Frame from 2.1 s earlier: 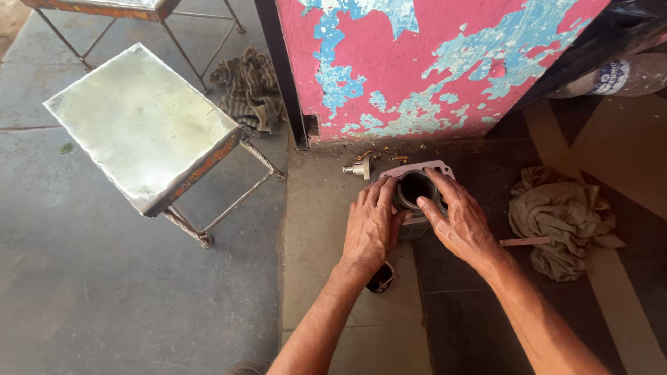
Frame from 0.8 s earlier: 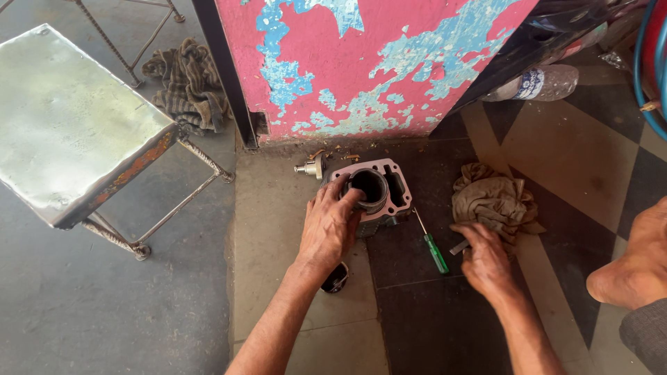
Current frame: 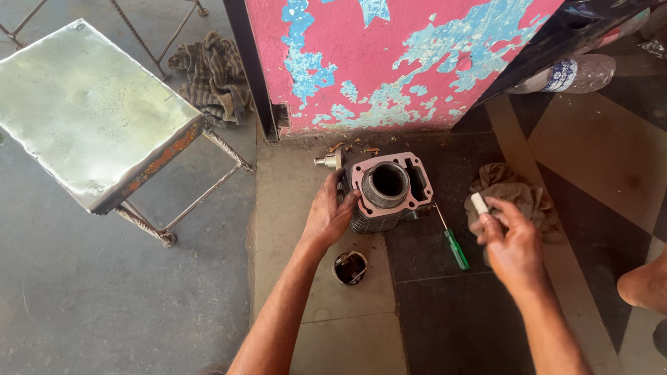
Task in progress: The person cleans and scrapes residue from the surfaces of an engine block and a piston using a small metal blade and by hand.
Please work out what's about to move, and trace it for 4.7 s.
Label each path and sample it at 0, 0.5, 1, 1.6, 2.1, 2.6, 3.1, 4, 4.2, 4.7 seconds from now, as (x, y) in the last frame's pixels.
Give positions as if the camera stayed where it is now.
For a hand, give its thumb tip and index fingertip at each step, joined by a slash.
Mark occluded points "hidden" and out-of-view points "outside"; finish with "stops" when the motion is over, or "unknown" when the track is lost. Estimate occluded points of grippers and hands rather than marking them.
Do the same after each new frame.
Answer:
small flat metal blade: (480, 205) (408, 223) (380, 209) (378, 210) (400, 218) (378, 210) (363, 208) (361, 190) (364, 196) (366, 187)
left hand: (357, 191)/(340, 168) (361, 200)/(343, 168) (362, 198)/(343, 168) (364, 200)/(342, 168) (358, 197)/(344, 171) (357, 199)/(347, 174) (358, 198)/(345, 175) (358, 197)/(348, 174) (359, 198)/(349, 176) (362, 223)/(348, 173)
right hand: (482, 220)/(482, 204) (414, 231)/(406, 217) (394, 223)/(385, 209) (397, 224)/(383, 207) (412, 222)/(405, 218) (386, 227)/(381, 209) (374, 217)/(369, 202) (371, 210)/(371, 193) (372, 214)/(371, 197) (369, 209)/(369, 191)

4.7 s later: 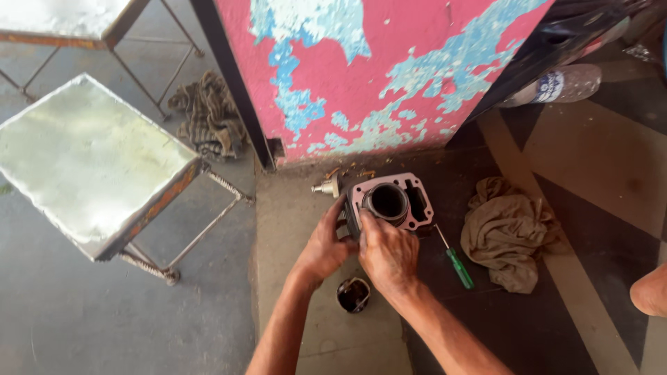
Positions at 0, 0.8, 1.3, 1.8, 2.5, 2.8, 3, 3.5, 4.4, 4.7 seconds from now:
small flat metal blade: (360, 210) (363, 202) (366, 207) (364, 209) (366, 208) (367, 210) (364, 198) (376, 207) (375, 218) (377, 219)
left hand: (360, 243)/(344, 194) (363, 234)/(349, 197) (364, 234)/(350, 194) (361, 233)/(351, 193) (360, 233)/(350, 192) (360, 233)/(349, 193) (358, 230)/(351, 192) (366, 229)/(348, 192) stops
right hand: (366, 229)/(364, 212) (372, 229)/(369, 208) (372, 232)/(368, 207) (374, 232)/(370, 208) (371, 229)/(368, 205) (369, 228)/(367, 201) (371, 221)/(368, 201) (381, 221)/(379, 202) (382, 235)/(375, 215) (382, 236)/(373, 214)

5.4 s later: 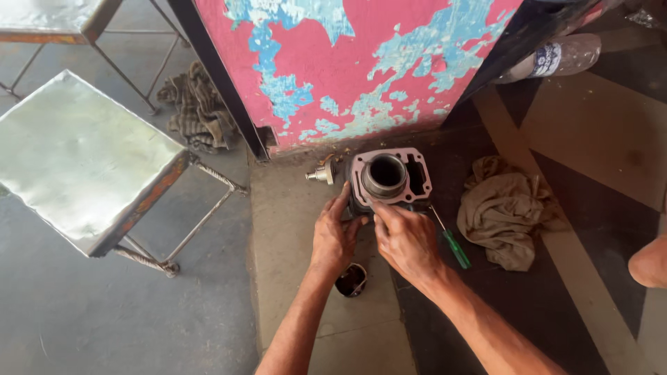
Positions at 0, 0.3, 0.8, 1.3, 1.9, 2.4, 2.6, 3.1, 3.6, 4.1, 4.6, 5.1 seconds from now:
small flat metal blade: (372, 202) (375, 202) (369, 199) (367, 184) (373, 195) (364, 181) (374, 200) (378, 198) (376, 197) stops
left hand: (364, 217)/(350, 179) (368, 219)/(351, 182) (356, 225)/(351, 182) (357, 229)/(352, 181) (356, 229)/(351, 181) (352, 234)/(354, 182) (357, 229)/(352, 181) (356, 230)/(352, 180) (358, 229)/(351, 180) (358, 229)/(351, 181) (369, 214)/(353, 179) (368, 217)/(352, 182)
right hand: (381, 219)/(375, 201) (378, 222)/(376, 202) (365, 214)/(369, 195) (366, 207)/(372, 206) (376, 207)/(373, 193) (365, 194)/(366, 193) (376, 212)/(373, 198) (388, 208)/(383, 196) (383, 208)/(376, 193) (376, 209)/(374, 197) (375, 210)/(374, 195) (369, 210)/(370, 194)

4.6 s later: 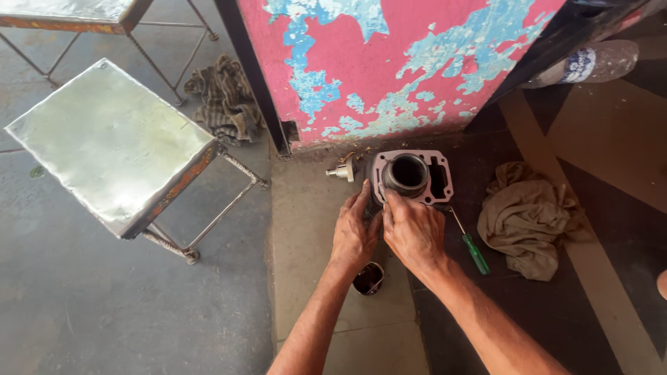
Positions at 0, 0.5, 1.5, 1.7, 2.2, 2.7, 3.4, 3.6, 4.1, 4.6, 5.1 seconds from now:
small flat metal blade: (385, 191) (386, 194) (392, 193) (394, 193) (419, 199) (412, 191) (410, 190) (417, 195) (409, 191) (408, 193) (398, 192)
right hand: (390, 210)/(389, 195) (383, 210)/(385, 194) (387, 205)/(387, 193) (399, 204)/(399, 195) (436, 209)/(427, 198) (433, 207)/(423, 195) (432, 200)/(422, 189) (428, 205)/(419, 192) (431, 202)/(420, 189) (417, 204)/(412, 193) (418, 209)/(409, 196)

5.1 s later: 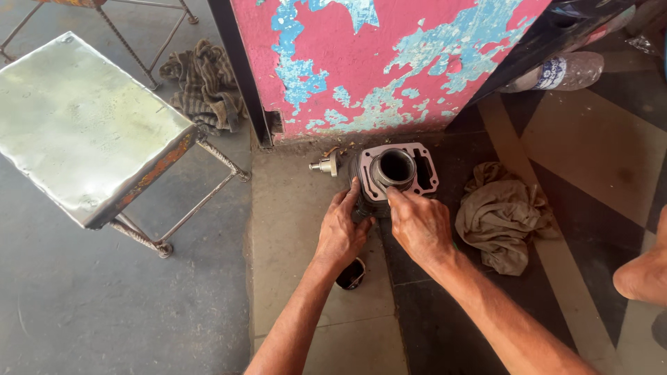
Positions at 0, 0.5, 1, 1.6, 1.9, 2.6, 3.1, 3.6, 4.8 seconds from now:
engine cylinder block: (396, 175) (399, 175) (397, 174) (398, 175) (397, 175) (396, 180) (412, 199) (416, 202) (419, 202)
small flat metal blade: (385, 189) (391, 192) (386, 191) (382, 186) (380, 186) (398, 165) (410, 187) (413, 224) (413, 220)
left hand: (372, 221)/(355, 177) (371, 221)/(354, 177) (372, 222)/(355, 176) (374, 223)/(356, 178) (374, 223)/(357, 178) (385, 225)/(356, 181) (404, 248)/(358, 186) (411, 246)/(365, 185) (411, 245)/(367, 183)
right hand: (404, 206)/(396, 193) (397, 203)/(391, 191) (398, 202)/(395, 195) (398, 200)/(391, 193) (394, 203)/(388, 193) (405, 175)/(413, 175) (420, 199)/(419, 202) (420, 232)/(419, 225) (417, 227)/(418, 229)

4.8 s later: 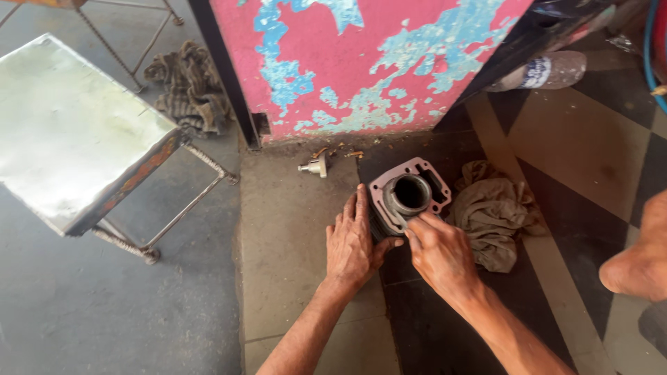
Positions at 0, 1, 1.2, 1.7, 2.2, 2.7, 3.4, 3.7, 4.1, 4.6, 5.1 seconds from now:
small flat metal blade: (402, 220) (387, 200) (391, 196) (393, 199) (390, 194) (387, 207) (388, 207) (389, 206) (389, 202) (390, 198) (387, 205)
left hand: (400, 244)/(355, 183) (382, 237)/(355, 181) (381, 236)/(355, 183) (376, 235)/(355, 180) (377, 241)/(356, 185) (381, 226)/(356, 179) (384, 229)/(355, 180) (383, 230)/(356, 181) (379, 242)/(354, 184) (379, 230)/(355, 181) (382, 241)/(356, 182)
right hand: (407, 227)/(408, 228) (391, 221)/(389, 206) (390, 221)/(388, 214) (386, 219)/(386, 204) stops

